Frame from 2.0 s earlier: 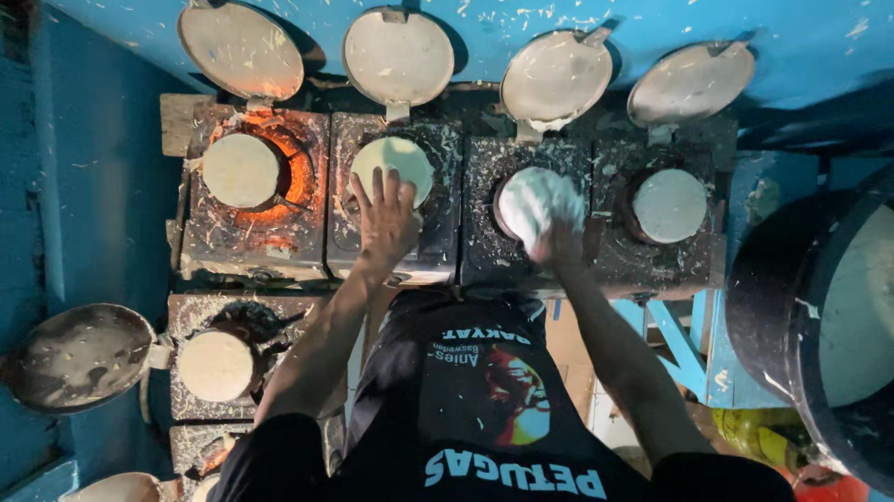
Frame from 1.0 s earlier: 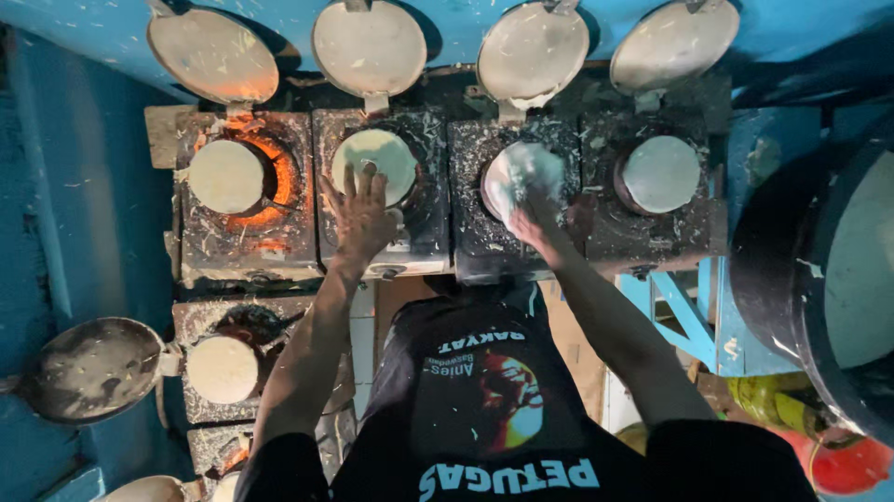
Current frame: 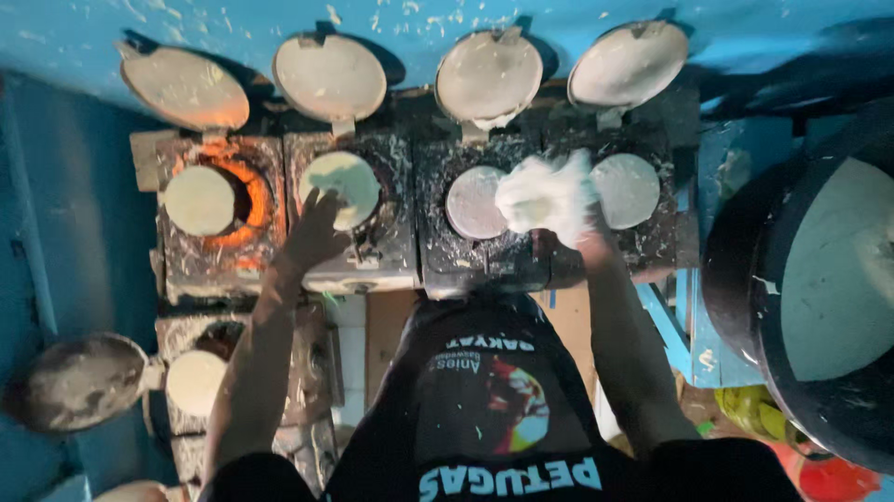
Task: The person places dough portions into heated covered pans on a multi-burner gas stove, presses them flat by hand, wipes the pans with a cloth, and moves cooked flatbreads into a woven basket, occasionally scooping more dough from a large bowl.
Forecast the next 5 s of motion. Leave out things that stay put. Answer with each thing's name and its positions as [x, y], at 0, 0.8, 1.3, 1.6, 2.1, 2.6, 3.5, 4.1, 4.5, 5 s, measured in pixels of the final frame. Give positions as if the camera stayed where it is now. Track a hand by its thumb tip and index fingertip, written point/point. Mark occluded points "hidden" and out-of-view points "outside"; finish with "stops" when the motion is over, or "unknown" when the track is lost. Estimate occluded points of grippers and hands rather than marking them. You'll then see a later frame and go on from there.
lump of white dough: [545, 195] [550, 197] [514, 210] [437, 199] [338, 190] [360, 184] [335, 193] [411, 158] [441, 203] [387, 231]
thin round flatbread: [339, 188] [336, 186] [272, 194] [116, 349] [164, 389] stops
thin round flatbread: [200, 199] [200, 199] [200, 199] [200, 199] [200, 199] [200, 199] [200, 199] [200, 199] [199, 200] [121, 212]
left hand: [361, 227]/[353, 183] [375, 211]/[344, 181] [260, 222]/[262, 202] [112, 368]/[101, 364] [214, 397]/[197, 383] [237, 395]/[224, 374] [235, 407]/[191, 392] [216, 285]/[200, 263] [222, 230]/[192, 184] [85, 231]/[82, 219]
right hand: [538, 200]/[538, 175] [567, 160]/[532, 160] [517, 183]/[493, 183] [424, 170]/[404, 184] [321, 213]/[316, 196] [355, 210]/[351, 193] [325, 202]/[317, 182] [402, 148]/[406, 131] [436, 186]/[422, 175] [385, 209]/[369, 204]

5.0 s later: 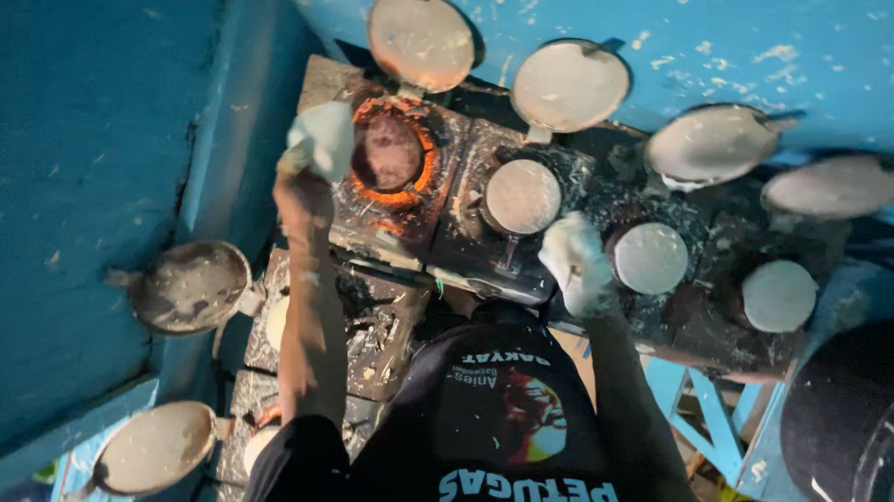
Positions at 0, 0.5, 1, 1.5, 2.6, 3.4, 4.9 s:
lump of white dough: [576, 259] [436, 162] [392, 153] [377, 160] [442, 174] [318, 313] [304, 294]
thin round flatbread: [323, 139] [298, 323] [300, 324] [300, 324] [300, 324] [221, 460] [264, 453]
left hand: [291, 147]/[292, 135] [308, 337]/[291, 319] [344, 350]/[324, 329] [346, 340]/[317, 327] [348, 343]/[313, 326] [268, 461]/[245, 459] [320, 457]/[291, 452]
right hand: [588, 240]/[563, 226] [423, 162]/[420, 151] [396, 192]/[379, 164] [350, 196]/[352, 162] [454, 126]/[418, 137] [322, 331]/[312, 329] [282, 305]/[277, 276]

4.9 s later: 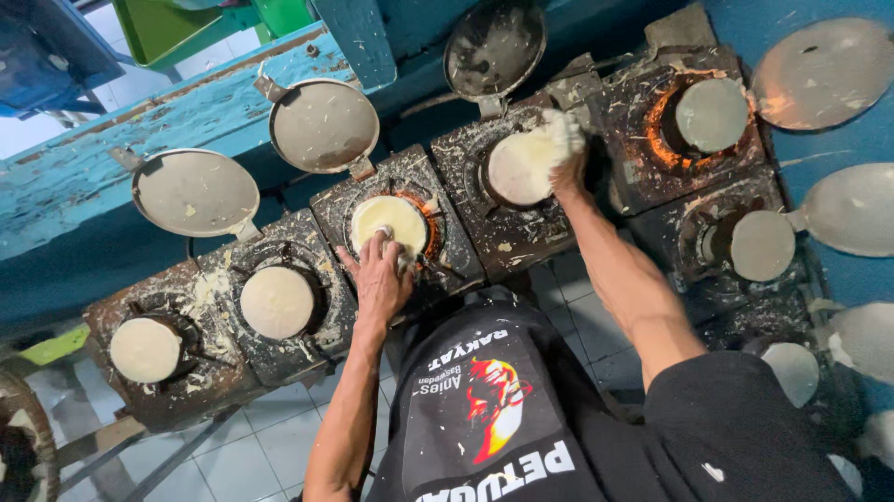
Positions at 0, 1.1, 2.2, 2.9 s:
lump of white dough: [539, 153] [606, 153] [403, 236] [393, 222]
thin round flatbread: [388, 227] [388, 227] [272, 293] [281, 294]
left hand: [407, 275]/[397, 248] [396, 270]/[389, 240] [289, 321]/[276, 305] [284, 336]/[287, 308]
right hand: [519, 144]/[536, 120] [649, 112]/[590, 116] [390, 243]/[382, 231] [373, 232]/[369, 201]

